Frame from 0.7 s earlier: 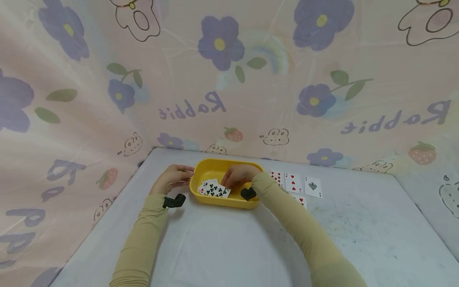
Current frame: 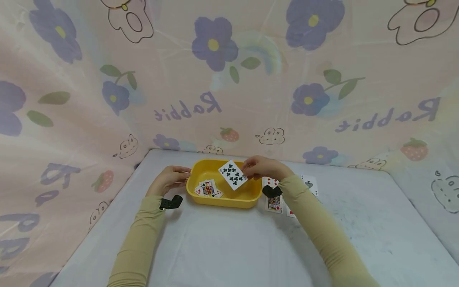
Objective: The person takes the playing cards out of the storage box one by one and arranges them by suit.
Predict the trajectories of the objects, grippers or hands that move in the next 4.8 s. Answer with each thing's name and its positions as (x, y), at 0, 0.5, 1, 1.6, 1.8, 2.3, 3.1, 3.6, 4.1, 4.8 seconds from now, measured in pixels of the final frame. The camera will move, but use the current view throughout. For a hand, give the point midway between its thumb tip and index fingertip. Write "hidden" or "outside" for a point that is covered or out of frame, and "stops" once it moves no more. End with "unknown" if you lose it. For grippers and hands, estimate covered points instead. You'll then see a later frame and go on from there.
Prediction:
ten of clubs card: (233, 175) (281, 173) (317, 181) (330, 186) stops
right hand: (244, 174) (293, 175) (330, 185) (342, 192) (342, 193) (344, 193) (336, 189) (335, 184) (266, 161) (217, 176)

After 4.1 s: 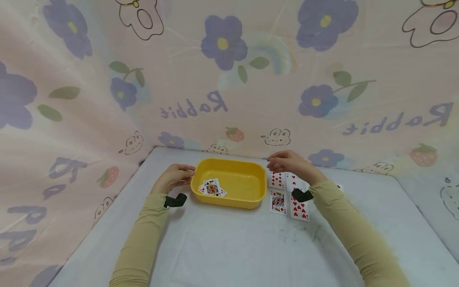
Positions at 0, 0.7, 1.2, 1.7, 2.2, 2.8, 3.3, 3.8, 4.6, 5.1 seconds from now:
six of hearts card: hidden hidden hidden (219, 190) (228, 183) (259, 169) (290, 173) (316, 213) (318, 243) (318, 244)
right hand: (272, 161) (221, 176) (216, 180) (220, 186) (231, 178) (265, 168) (298, 178) (319, 220) (320, 246) (319, 246)

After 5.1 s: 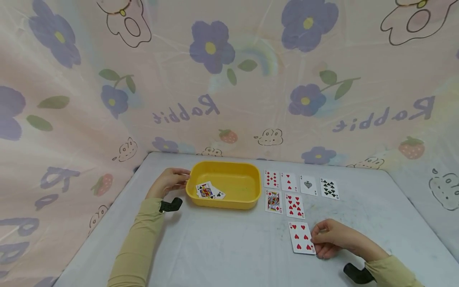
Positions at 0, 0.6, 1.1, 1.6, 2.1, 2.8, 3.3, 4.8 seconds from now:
jack of spades card: (205, 191) (205, 191) (205, 191) (205, 191) (205, 191) (204, 190) (205, 188) (289, 192)
right hand: (314, 243) (315, 238) (267, 181) (226, 177) (206, 181) (207, 176) (210, 184) (298, 188)

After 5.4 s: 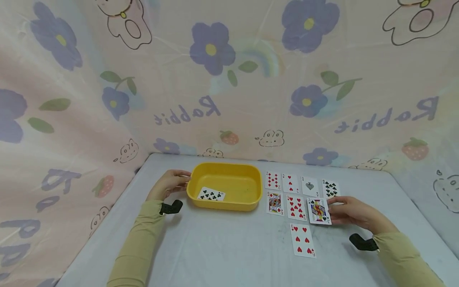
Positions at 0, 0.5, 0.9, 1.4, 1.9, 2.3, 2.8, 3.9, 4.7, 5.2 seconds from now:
eight of clubs card: (212, 195) (212, 195) (212, 195) (212, 195) (212, 195) (212, 195) (212, 195) (209, 195) (210, 193) (221, 179)
right hand: (330, 210) (332, 211) (330, 212) (330, 214) (331, 214) (309, 189) (243, 173) (216, 185) (218, 191) (231, 180)

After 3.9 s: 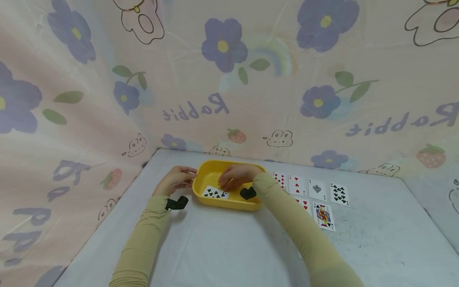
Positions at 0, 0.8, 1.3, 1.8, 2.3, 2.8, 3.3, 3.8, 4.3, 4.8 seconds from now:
eight of clubs card: (216, 193) (216, 191) (227, 178) (240, 167) (286, 172) (335, 198) (351, 216) (351, 220) stops
right hand: (222, 183) (224, 189) (237, 179) (250, 171) (299, 177) (348, 206) (365, 223) (365, 231) (364, 232) (344, 204)

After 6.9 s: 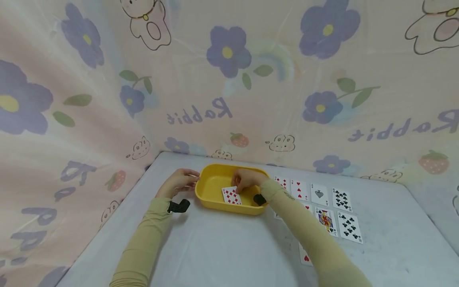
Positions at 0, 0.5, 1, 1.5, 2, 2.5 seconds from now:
ten of diamonds card: (232, 195) (235, 190) (263, 184) (285, 228) (286, 241) (286, 241)
right hand: (236, 190) (243, 180) (274, 173) (297, 215) (295, 229) (295, 230)

